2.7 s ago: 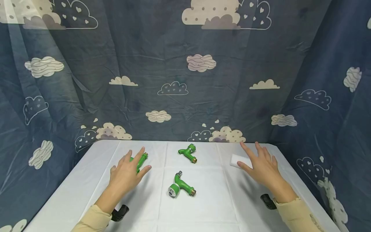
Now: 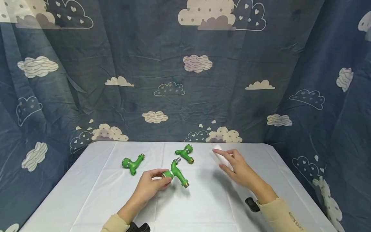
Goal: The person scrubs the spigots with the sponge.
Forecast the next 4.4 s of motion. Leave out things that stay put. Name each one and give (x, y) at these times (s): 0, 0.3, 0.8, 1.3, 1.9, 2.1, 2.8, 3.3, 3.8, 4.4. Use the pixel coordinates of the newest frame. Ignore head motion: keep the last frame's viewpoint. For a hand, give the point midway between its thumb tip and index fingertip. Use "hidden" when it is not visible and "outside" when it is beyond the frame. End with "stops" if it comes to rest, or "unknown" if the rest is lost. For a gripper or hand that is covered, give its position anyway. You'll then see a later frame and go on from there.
white sponge: (221, 157) (207, 163) (191, 167) (196, 163) (203, 157) (193, 164) (196, 163) (206, 157) (188, 165) (195, 162)
left hand: (176, 173) (177, 171) (179, 170) (179, 170) (175, 167) stops
right hand: (221, 157) (207, 166) (192, 174) (195, 169) (203, 162) (194, 171) (196, 168) (207, 160) (191, 172) (197, 167)

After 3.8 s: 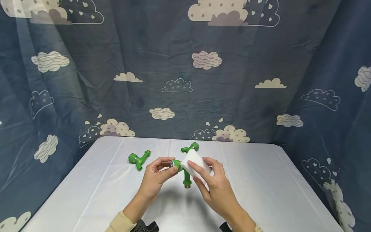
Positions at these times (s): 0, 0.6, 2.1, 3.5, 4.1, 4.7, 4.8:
green spigot with chrome nozzle: (183, 168) (187, 167) (178, 157) (179, 161) (178, 156) (173, 153) (174, 154)
white sponge: (195, 163) (202, 160) (200, 163) (203, 163) (198, 169) (202, 163) (197, 164)
left hand: (182, 163) (183, 165) (178, 165) (174, 162) stops
right hand: (197, 170) (203, 165) (202, 167) (210, 159) (209, 160) (209, 162) (205, 166)

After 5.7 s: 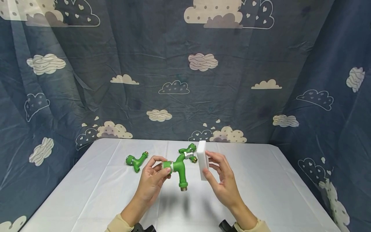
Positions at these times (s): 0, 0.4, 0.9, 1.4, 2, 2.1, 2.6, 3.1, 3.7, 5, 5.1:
green spigot with chrome nozzle: (179, 167) (180, 172) (176, 175) (183, 176) (183, 175) (182, 174) (182, 177) (183, 176) (179, 172) (180, 179) (181, 176)
white sponge: (203, 160) (202, 162) (198, 163) (192, 165) (200, 161) (200, 161) (192, 166) (200, 161) (193, 166) (189, 170) (192, 168)
left hand: (174, 165) (176, 166) (179, 161) (186, 168) (185, 168) (184, 171) (185, 176) (185, 177) (180, 175) stops
right hand: (209, 160) (208, 161) (205, 164) (197, 170) (203, 165) (204, 164) (195, 172) (202, 166) (197, 170) (193, 174) (195, 172)

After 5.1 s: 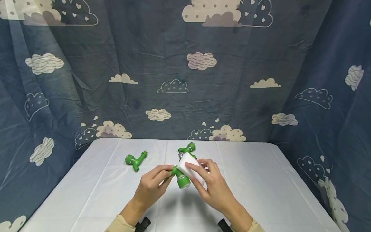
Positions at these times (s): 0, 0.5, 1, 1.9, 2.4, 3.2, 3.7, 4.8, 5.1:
green spigot with chrome nozzle: (180, 175) (179, 170) (180, 176) (180, 170) (173, 165) (181, 170) (142, 154) (97, 170) (97, 171)
white sponge: (191, 168) (201, 160) (189, 167) (202, 157) (188, 166) (201, 158) (209, 155) (225, 153) (225, 153)
left hand: (178, 173) (176, 173) (178, 172) (178, 172) (174, 167) (176, 171) (141, 160) (98, 174) (98, 178)
right hand: (194, 171) (204, 163) (193, 173) (205, 162) (193, 172) (205, 162) (212, 158) (227, 155) (227, 155)

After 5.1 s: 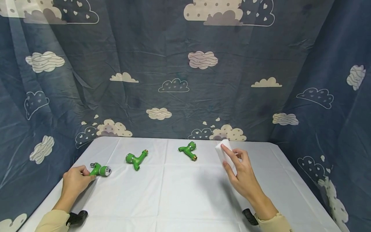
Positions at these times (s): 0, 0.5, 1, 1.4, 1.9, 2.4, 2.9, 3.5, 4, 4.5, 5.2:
green spigot with plain spout: (137, 160) (137, 160) (137, 160) (137, 160) (138, 160) (141, 159) (156, 161) (176, 169) (180, 166) stops
white sponge: (226, 153) (226, 153) (225, 153) (222, 154) (220, 155) (219, 156) (210, 157) (190, 165) (205, 156) (204, 162) (203, 162)
left hand: (98, 177) (98, 177) (126, 158) (137, 158) (139, 159) (144, 156) (156, 156) (180, 166) (180, 163) stops
right hand: (228, 154) (228, 155) (227, 155) (224, 156) (222, 157) (222, 158) (211, 161) (193, 172) (206, 161) (212, 154) (208, 158)

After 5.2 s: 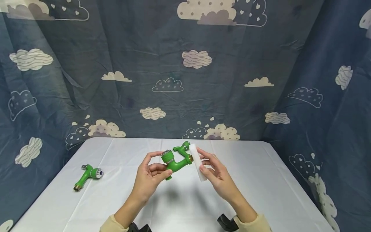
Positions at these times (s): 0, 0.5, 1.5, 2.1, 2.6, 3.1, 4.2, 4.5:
green spigot with plain spout: (174, 166) (176, 165) (183, 177) (183, 177) (186, 184) (183, 182) (183, 181) (175, 166)
white sponge: (198, 162) (199, 160) (190, 163) (194, 165) (197, 172) (203, 163) (195, 159) (200, 153)
left hand: (174, 162) (175, 161) (183, 175) (183, 176) (184, 180) (181, 177) (182, 176) (173, 166)
right hand: (203, 157) (205, 156) (193, 170) (200, 164) (203, 166) (212, 158) (201, 162) (206, 158)

